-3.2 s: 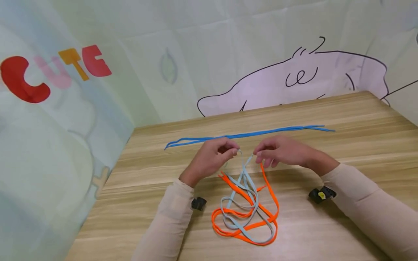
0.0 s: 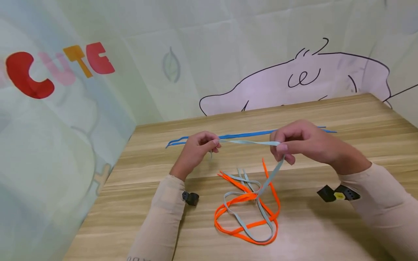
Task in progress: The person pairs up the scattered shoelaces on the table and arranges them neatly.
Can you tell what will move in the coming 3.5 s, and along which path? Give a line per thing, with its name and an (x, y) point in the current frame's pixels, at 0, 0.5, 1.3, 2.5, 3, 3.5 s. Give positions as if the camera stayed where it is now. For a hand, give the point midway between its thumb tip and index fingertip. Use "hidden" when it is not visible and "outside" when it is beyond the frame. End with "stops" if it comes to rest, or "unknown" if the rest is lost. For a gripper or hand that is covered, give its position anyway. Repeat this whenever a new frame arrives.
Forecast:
light blue shoelace: (280, 147) (278, 131) (267, 118) (259, 117) stops
left hand: (211, 141) (209, 140) (204, 140) (186, 138) (182, 137) (181, 137)
right hand: (271, 153) (282, 141) (293, 118) (298, 106) (298, 108) (304, 113)

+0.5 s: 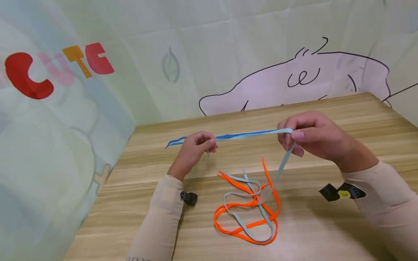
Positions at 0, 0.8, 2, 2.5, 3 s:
light blue shoelace: (278, 131) (267, 118) (259, 117) stops
left hand: (208, 140) (203, 140) (186, 138) (182, 137) (181, 137)
right hand: (281, 141) (293, 118) (297, 106) (297, 108) (304, 112)

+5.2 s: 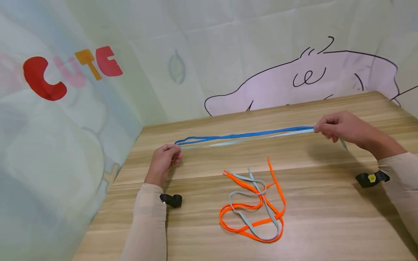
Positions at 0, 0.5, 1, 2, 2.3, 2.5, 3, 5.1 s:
light blue shoelace: (253, 139) (252, 145) (251, 151) (252, 153) stops
left hand: (173, 148) (172, 150) (170, 153) (169, 156) (168, 155) (166, 154) (164, 152) (181, 147)
right hand: (307, 129) (305, 136) (308, 141) (315, 144) (317, 143) (318, 141) (320, 140) (329, 131)

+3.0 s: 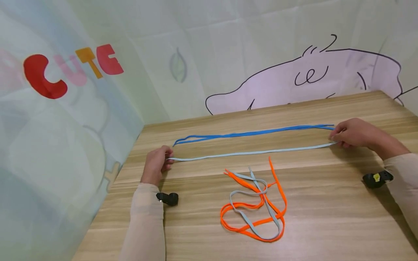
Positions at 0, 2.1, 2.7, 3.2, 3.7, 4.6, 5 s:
left hand: (165, 150) (182, 146) (195, 149) (213, 158) (231, 170) (238, 183) (236, 182)
right hand: (322, 139) (331, 130) (320, 129) (316, 130) (312, 133) (310, 134) (306, 134)

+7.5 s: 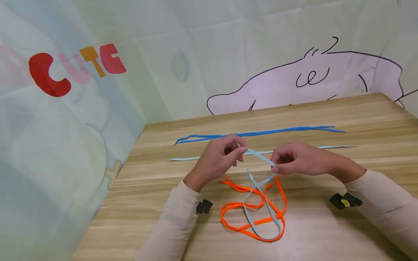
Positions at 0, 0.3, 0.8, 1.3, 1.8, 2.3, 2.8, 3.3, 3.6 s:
light blue shoelace: (247, 214) (262, 205) (289, 181) (290, 153) (287, 148) (283, 141) (278, 136) (275, 131) (271, 129)
left hand: (238, 150) (228, 143) (211, 136) (202, 135) (198, 134) (193, 133) (189, 133) (183, 133) (181, 132)
right hand: (266, 170) (271, 168) (278, 166) (281, 159) (285, 156) (290, 148) (295, 143) (302, 138) (307, 133)

